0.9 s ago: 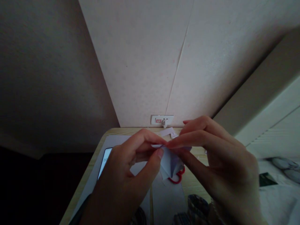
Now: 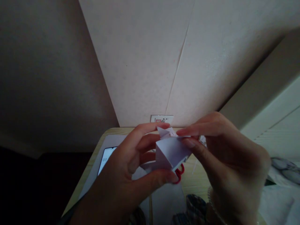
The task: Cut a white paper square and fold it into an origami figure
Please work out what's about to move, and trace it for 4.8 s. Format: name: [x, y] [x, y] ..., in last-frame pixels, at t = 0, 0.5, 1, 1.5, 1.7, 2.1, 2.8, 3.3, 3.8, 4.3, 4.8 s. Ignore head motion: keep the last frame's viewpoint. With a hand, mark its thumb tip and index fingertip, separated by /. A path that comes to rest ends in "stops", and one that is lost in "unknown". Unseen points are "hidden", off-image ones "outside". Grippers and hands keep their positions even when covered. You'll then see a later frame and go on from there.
folded white origami paper: [171, 150] [168, 159] [163, 162] [157, 164] [157, 168] [158, 163] [163, 152] [168, 156] [166, 158] [164, 154] [179, 151]
left hand: [181, 168]/[166, 130] [176, 160]/[175, 141] [174, 156]/[173, 139] [167, 145]/[162, 131] [168, 145]/[161, 127] [165, 143]/[157, 122] [166, 141]/[160, 137] [167, 145]/[165, 146] [165, 145]/[164, 148] [162, 139]/[157, 146] [169, 147]/[167, 150]
right hand: [181, 136]/[178, 138] [183, 143]/[173, 147] [172, 144]/[168, 144] [166, 147]/[158, 150] [168, 150]/[159, 148] [172, 147]/[155, 141] [169, 140]/[177, 118] [174, 146]/[180, 146] [170, 144]/[181, 144] [169, 142]/[175, 144] [175, 136]/[181, 142]

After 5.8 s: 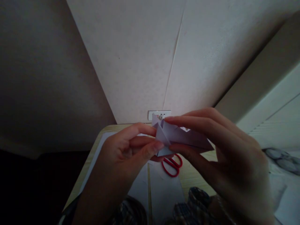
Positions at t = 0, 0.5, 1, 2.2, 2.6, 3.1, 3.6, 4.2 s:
folded white origami paper: [174, 137] [174, 140] [171, 140] [166, 142] [169, 151] [169, 157] [169, 159] [171, 161]
left hand: [166, 138]/[162, 138] [166, 146]/[165, 141] [168, 147]/[166, 141] [165, 148]/[159, 136] [163, 157]/[165, 146] [165, 158]/[168, 147] [164, 159]/[169, 150] [169, 166]/[178, 163]
right hand: [169, 144]/[162, 124] [177, 141]/[167, 124] [182, 142]/[169, 129] [174, 148]/[163, 130] [176, 146]/[173, 144] [171, 153]/[178, 154] [175, 162]/[179, 165] [188, 179]/[191, 172]

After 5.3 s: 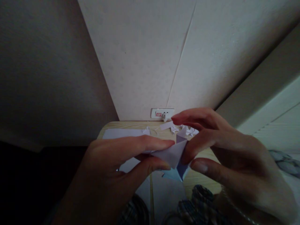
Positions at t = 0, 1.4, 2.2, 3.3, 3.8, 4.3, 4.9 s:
folded white origami paper: [175, 157] [173, 141] [177, 139] [179, 147] [179, 145] [178, 144] [174, 138]
left hand: [165, 151]/[175, 147] [165, 158]/[182, 151] [173, 158]/[187, 158] [159, 149]/[173, 144] [164, 150]/[174, 143] unknown
right hand: [185, 159]/[185, 167] [179, 144]/[178, 152] [185, 146]/[181, 153] [189, 142]/[196, 136] [187, 138]/[191, 138] [183, 140]/[188, 141] [175, 135]/[182, 122]

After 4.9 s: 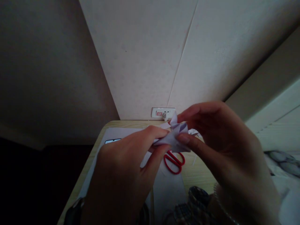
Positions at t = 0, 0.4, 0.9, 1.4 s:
folded white origami paper: [174, 136] [169, 134] [173, 137] [166, 131]
left hand: [161, 142]/[168, 137] [162, 141]/[163, 136] [166, 144]/[174, 112] [166, 137]/[168, 109]
right hand: [176, 134]/[183, 120] [175, 136]/[178, 116] [183, 131]/[177, 124] [181, 134]/[185, 116]

